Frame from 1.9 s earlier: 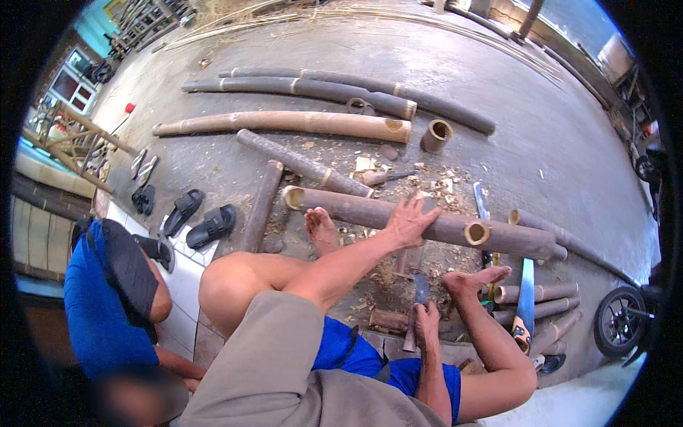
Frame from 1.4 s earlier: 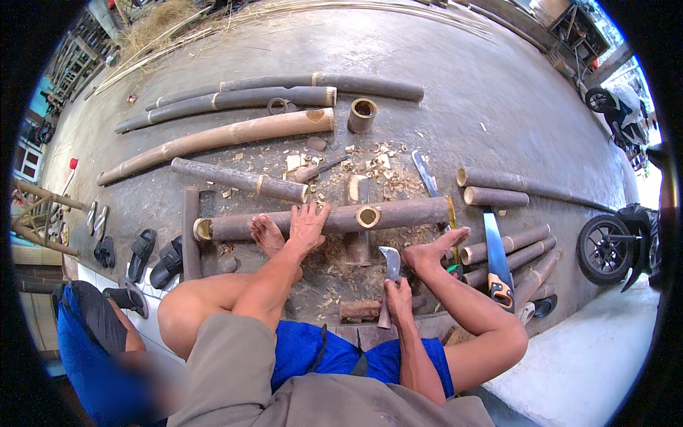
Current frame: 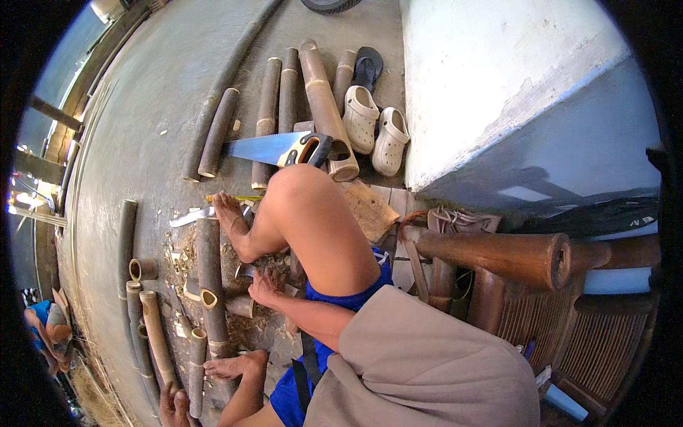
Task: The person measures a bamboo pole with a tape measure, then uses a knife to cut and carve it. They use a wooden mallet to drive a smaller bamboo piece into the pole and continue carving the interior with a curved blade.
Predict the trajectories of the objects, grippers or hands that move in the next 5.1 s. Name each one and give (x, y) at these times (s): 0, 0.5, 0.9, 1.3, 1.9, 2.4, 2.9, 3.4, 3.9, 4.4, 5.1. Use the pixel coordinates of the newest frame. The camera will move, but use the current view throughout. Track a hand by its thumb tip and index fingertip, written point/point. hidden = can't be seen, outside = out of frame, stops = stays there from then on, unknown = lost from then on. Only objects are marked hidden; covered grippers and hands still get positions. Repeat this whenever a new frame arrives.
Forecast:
curved knife with wooden handle: (261, 280) (267, 287) (280, 272) (276, 262) hidden hidden (291, 253) (278, 269) (292, 261) (273, 290) (288, 278)
brown bamboo pole with two carved holes: (213, 312) (213, 312) (213, 312) (213, 312) (213, 312) (213, 312) (213, 312) (227, 321) stops
left hand: (180, 393)/(170, 379) (159, 368)/(146, 355) (170, 332)/(151, 320) (168, 296)/(159, 294) (118, 263)/(111, 247) (91, 258)/(93, 244) (171, 352)/(165, 349) (239, 302)/(213, 300) (242, 299)/(216, 297) (250, 303)/(213, 298) (244, 307)/(219, 305)
right hand: (253, 285)/(259, 273) (252, 295)/(252, 277) (266, 284)/(265, 273) (229, 252)/(217, 200) (219, 350)/(211, 353) (220, 346)/(212, 347) (288, 256)/(293, 249) (269, 273)/(278, 271) (275, 267)/(281, 256) (224, 258)/(201, 228) (284, 286)/(283, 271)

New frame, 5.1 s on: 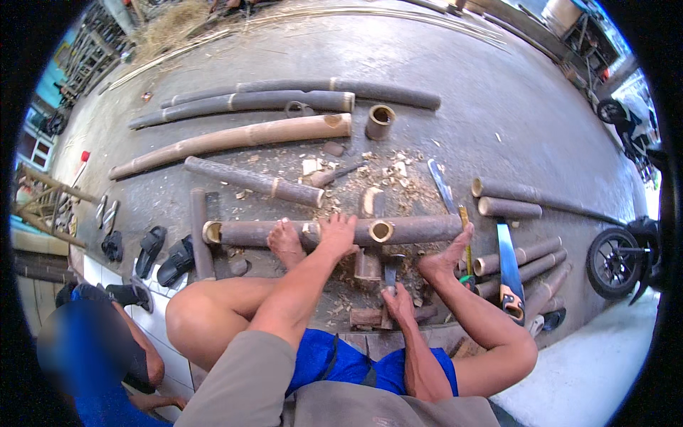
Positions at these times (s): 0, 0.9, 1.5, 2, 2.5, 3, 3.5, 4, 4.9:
curved knife with wooden handle: (388, 292) (375, 283) hidden hidden hidden hidden (355, 270) (382, 299) (403, 135)
brown bamboo pole with two carved holes: (339, 232) (335, 221) (323, 201) (343, 194) (360, 188) (377, 182) (319, 211) (341, 232) (337, 240)
left hand: (356, 251)/(352, 219) (342, 241)/(342, 204) (316, 233)/(326, 190) (306, 233)/(316, 194) (306, 231)/(315, 195) (311, 231)/(317, 198) (331, 242)/(332, 211) (365, 220)/(344, 224) (374, 225)/(354, 219)
right hand: (382, 291)/(392, 284) (370, 279)/(375, 281) (376, 250)/(375, 252) (350, 222)/(351, 225) (332, 213)/(339, 217) (322, 242)/(333, 246) (349, 261)/(362, 270) (383, 289)/(383, 285) (402, 123)/(395, 130)

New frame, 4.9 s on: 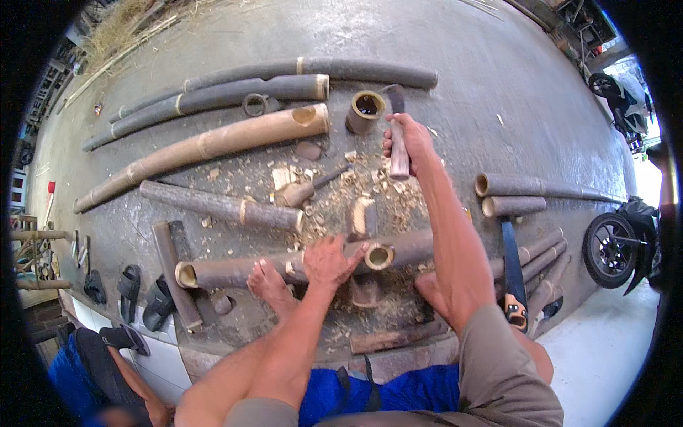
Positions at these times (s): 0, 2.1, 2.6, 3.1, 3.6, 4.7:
curved knife with wooden handle: (398, 132) (379, 305) (381, 301) (376, 303) (376, 302) (417, 260)
left hand: (368, 248)/(343, 237) (374, 272)/(353, 244) (377, 270)/(355, 243) (374, 271)/(356, 240) (370, 271)/(357, 240) (379, 255)/(352, 244)
right hand: (396, 117)/(387, 125) (367, 294)/(371, 301) (368, 297)/(371, 306) (367, 296)/(371, 308) (363, 296)/(367, 304) (402, 267)/(413, 266)

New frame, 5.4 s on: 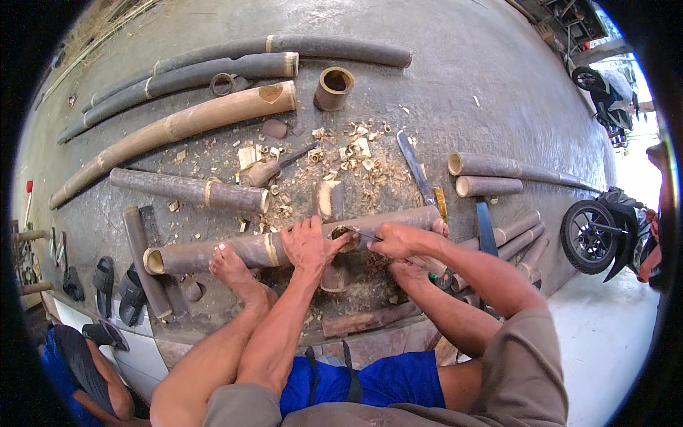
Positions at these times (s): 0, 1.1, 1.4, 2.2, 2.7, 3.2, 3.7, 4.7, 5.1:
curved knife with wooden handle: (384, 241) (305, 253) (381, 289) (330, 175) (344, 187) (371, 194) (318, 207) (326, 187) (357, 187)
left hand: (351, 237)/(319, 227) (326, 251)/(313, 226) (337, 259)/(316, 225) (308, 168)/(344, 199) (329, 180)/(355, 210) (372, 175)/(358, 213) (336, 210)/(337, 206) (304, 181)/(337, 201) (344, 178)/(364, 206)
right hand: (369, 246)/(383, 246) (318, 216)/(314, 230) (367, 272)/(365, 278) (309, 144)/(312, 150) (324, 156)/(325, 165) (377, 158)/(379, 169) (291, 195)/(295, 195) (293, 161)/(297, 170) (344, 153)/(346, 166)

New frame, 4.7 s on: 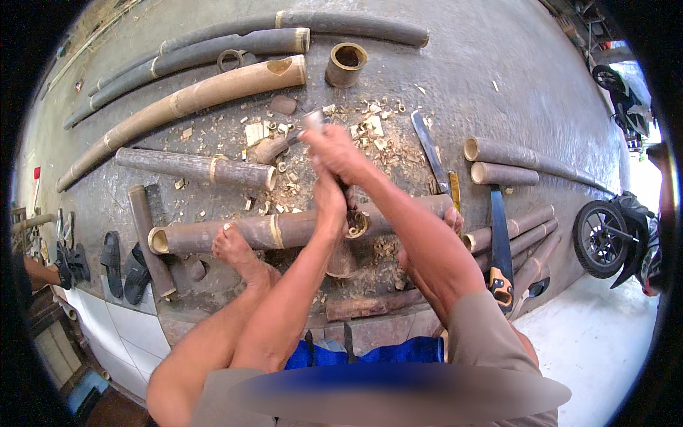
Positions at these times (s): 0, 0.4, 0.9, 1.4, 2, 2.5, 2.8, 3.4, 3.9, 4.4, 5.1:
curved knife with wooden handle: (335, 165) (368, 167) (377, 171) (300, 221) (342, 169) (408, 207) (356, 170) (352, 173) (386, 181) (293, 234) (392, 284)
left hand: (312, 159)/(345, 181) (354, 157)/(374, 187) (372, 151)/(365, 188) (315, 206)/(331, 205) (325, 161)/(357, 184) (417, 194)/(411, 201) (347, 168)/(349, 196) (342, 161)/(359, 190) (389, 171)/(373, 196) (315, 215)/(326, 208) (367, 209)/(354, 184)
right hand: (301, 138)/(305, 147) (355, 130)/(357, 144) (384, 128)/(384, 143) (257, 233)/(250, 215) (311, 141)/(318, 149) (428, 176)/(426, 188) (338, 135)/(344, 143) (327, 138)/(331, 148) (401, 145)/(401, 154) (251, 228)/(251, 209) (386, 271)/(386, 271)

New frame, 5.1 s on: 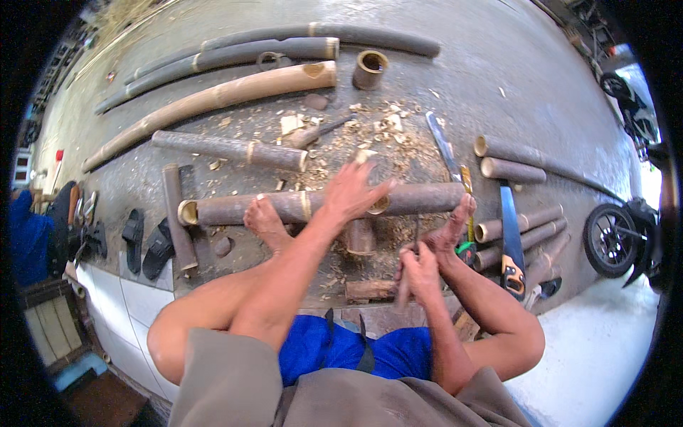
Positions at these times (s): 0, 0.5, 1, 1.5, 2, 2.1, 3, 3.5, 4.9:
curved knife with wooden handle: (410, 263) (361, 252) (410, 230) (372, 255) (414, 235) (417, 223) (353, 239) (350, 243) (342, 230)
left hand: (388, 188)/(377, 168) (376, 226)/(360, 186) (395, 209)/(362, 189) (378, 216)/(358, 189) (384, 206)/(359, 191) (383, 204)/(359, 192) (372, 212)/(353, 191) (372, 212)/(357, 186) (353, 206)/(353, 187)
right hand: (404, 249)/(404, 250) (361, 234)/(356, 245) (397, 227)/(405, 235) (374, 234)/(371, 248) (396, 224)/(407, 241) (401, 217)/(413, 232) (352, 221)/(350, 234) (346, 223)/(344, 233) (345, 202)/(340, 214)

